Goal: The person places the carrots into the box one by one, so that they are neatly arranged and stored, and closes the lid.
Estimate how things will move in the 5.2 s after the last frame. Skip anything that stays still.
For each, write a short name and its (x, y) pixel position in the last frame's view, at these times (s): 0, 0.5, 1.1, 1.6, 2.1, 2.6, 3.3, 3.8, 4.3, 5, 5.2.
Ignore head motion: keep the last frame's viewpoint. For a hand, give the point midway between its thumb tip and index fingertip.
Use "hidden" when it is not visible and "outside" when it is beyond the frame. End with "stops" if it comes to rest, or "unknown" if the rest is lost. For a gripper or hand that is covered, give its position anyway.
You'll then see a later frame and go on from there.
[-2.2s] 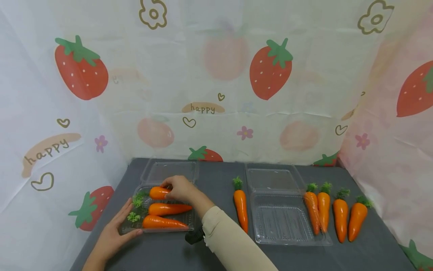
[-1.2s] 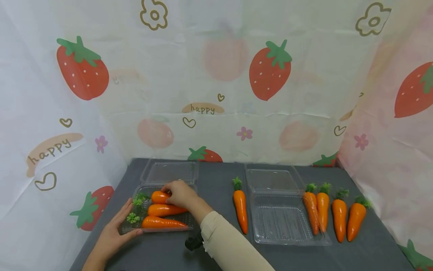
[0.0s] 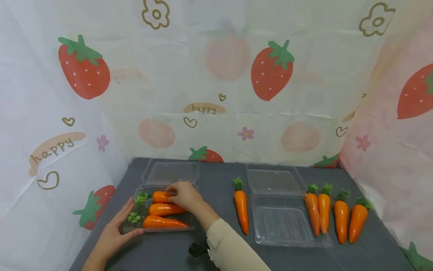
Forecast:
orange toy carrot: (242, 206) (242, 206) (242, 206) (242, 206) (242, 206) (240, 199) (231, 203) (230, 203) (226, 199) (217, 187) (212, 184)
right hand: (168, 191) (174, 187) (193, 184) (211, 184) (222, 189) (231, 194) (229, 197) (228, 198) (225, 195) (217, 186) (213, 182)

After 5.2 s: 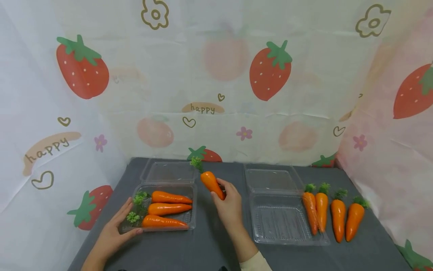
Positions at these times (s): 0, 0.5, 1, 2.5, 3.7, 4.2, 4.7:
orange toy carrot: (211, 184) (199, 180) (183, 185) (164, 207) stops
right hand: (212, 182) (200, 178) (187, 182) (170, 199) (165, 205) (169, 201) (174, 196)

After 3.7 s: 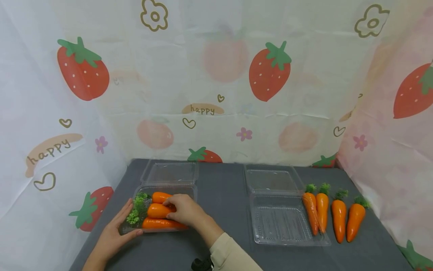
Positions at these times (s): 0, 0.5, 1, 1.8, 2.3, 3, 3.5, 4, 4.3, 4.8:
left hand: (142, 210) (142, 209) (140, 208) (128, 197) (126, 187) (138, 184) (140, 181) stops
right hand: (165, 205) (170, 202) (174, 197) (183, 188) (188, 179) (194, 177) stops

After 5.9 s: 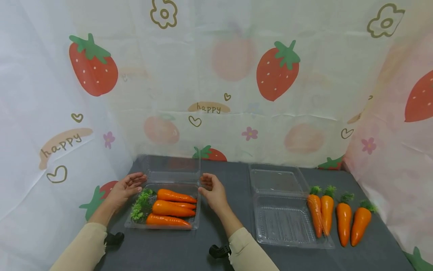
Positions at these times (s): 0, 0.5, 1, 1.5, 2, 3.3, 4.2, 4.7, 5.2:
orange toy carrot: (168, 209) (168, 209) (168, 209) (168, 209) (168, 209) (168, 209) (173, 200) stops
left hand: (146, 177) (146, 179) (146, 180) (139, 181) (138, 181) (136, 198) (143, 191) (142, 195) (141, 198)
right hand: (199, 178) (199, 177) (201, 177) (200, 178) (200, 180) (198, 193) unknown

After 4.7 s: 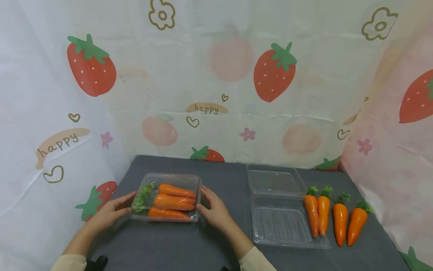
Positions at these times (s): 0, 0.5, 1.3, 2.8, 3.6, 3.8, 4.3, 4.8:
orange toy carrot: (170, 202) (170, 202) (170, 202) (170, 200) (170, 197) (170, 197) (172, 196) (177, 197)
left hand: (140, 195) (139, 198) (137, 207) (140, 207) (139, 205) (139, 205) (139, 205) (135, 202)
right hand: (198, 192) (196, 199) (196, 203) (191, 208) (191, 204) (192, 203) (196, 200) (197, 199)

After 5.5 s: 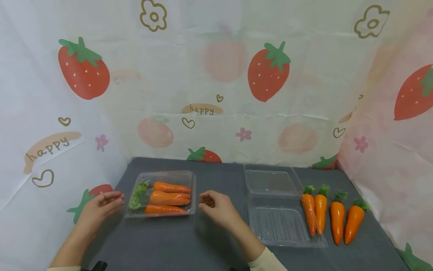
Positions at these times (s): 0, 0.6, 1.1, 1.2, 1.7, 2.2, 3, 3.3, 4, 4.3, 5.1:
left hand: (127, 191) (140, 186) (154, 184) (158, 184) (175, 183) (197, 186) (229, 199) (237, 204) (253, 214) (257, 218) (260, 223)
right hand: (198, 197) (211, 197) (225, 197) (229, 197) (245, 196) (264, 195) (291, 195) (301, 196) (327, 197) (338, 200) (347, 206)

